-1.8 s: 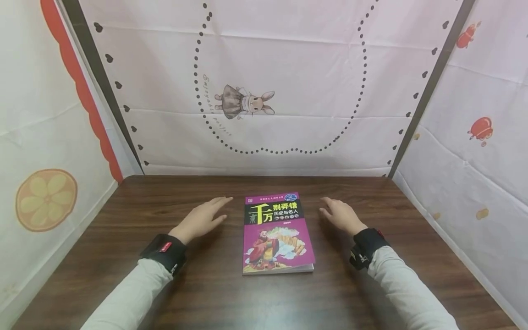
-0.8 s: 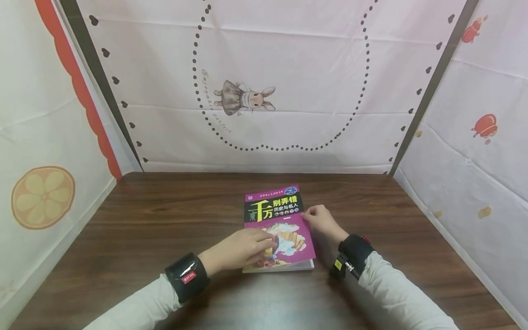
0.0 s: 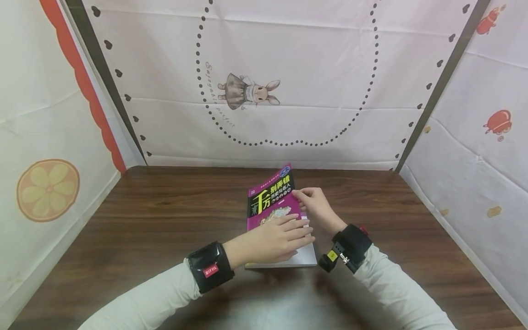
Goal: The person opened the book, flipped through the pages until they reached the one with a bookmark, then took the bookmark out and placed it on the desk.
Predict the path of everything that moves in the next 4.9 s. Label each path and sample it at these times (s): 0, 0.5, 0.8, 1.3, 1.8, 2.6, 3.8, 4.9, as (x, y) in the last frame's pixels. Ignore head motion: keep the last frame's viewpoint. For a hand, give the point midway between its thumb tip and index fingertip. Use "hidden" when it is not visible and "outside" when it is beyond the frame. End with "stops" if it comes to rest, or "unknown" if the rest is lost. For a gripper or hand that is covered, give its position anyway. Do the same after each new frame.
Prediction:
purple children's book: (276, 222) (278, 227) (273, 227) (253, 224) (249, 226) (249, 228) stops
left hand: (293, 246) (267, 233) (240, 224) (195, 238) (194, 247) (198, 251) (217, 247) (222, 231)
right hand: (282, 195) (283, 209) (285, 232) (291, 249) (293, 254) (298, 254) (279, 218) (223, 205)

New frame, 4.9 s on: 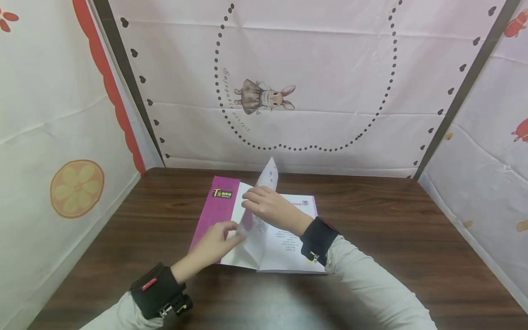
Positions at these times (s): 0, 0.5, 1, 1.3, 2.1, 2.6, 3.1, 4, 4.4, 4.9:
left hand: (235, 232) (213, 220) (228, 233) (237, 250) (239, 253) (243, 253) (251, 256) (248, 248) (227, 230) (224, 230)
right hand: (237, 207) (268, 217) (290, 247) (301, 254) (308, 258) (310, 258) (309, 244) (295, 216) (302, 225) (301, 242)

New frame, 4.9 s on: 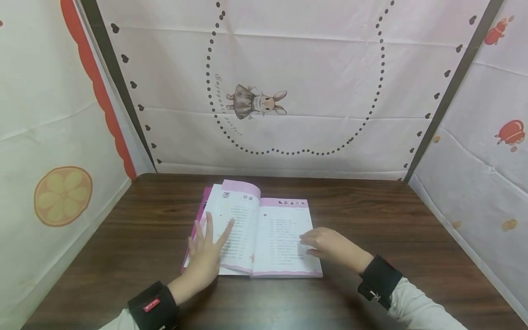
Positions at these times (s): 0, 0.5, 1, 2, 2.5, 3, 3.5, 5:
left hand: (216, 236) (226, 249) (232, 258) (231, 258) (235, 264) (243, 269) (249, 262) (213, 231)
right hand: (294, 246) (296, 256) (295, 264) (301, 258) (297, 245) (287, 234) (273, 230) (296, 255)

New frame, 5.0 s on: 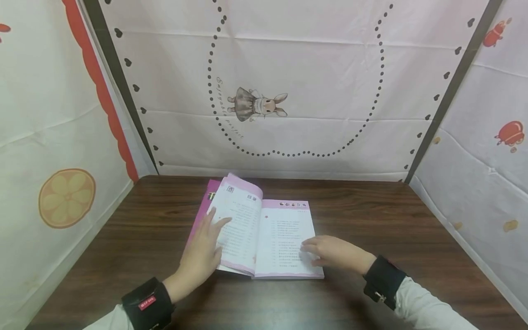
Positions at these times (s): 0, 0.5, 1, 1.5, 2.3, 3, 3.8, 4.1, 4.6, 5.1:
left hand: (214, 232) (237, 259) (235, 265) (236, 264) (252, 264) (251, 258) (231, 246) (218, 231) (227, 237) (228, 258)
right hand: (297, 256) (298, 267) (300, 268) (301, 266) (296, 249) (279, 225) (293, 259) (294, 264) stops

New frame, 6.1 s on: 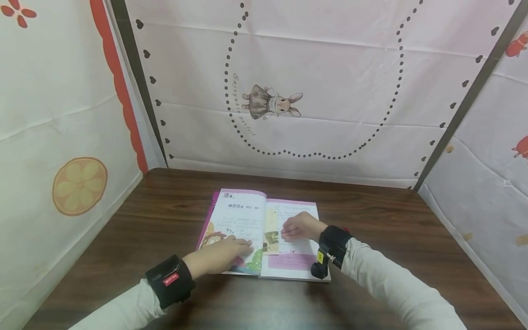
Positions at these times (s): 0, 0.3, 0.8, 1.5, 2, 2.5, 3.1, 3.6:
cream illustrated bookmark: (271, 232) (272, 232) (271, 231) (277, 230) (294, 230) (317, 232) (348, 241) (352, 244)
right hand: (274, 224) (269, 224) (266, 224) (274, 224) (290, 223) (312, 226) (340, 236) (344, 239)

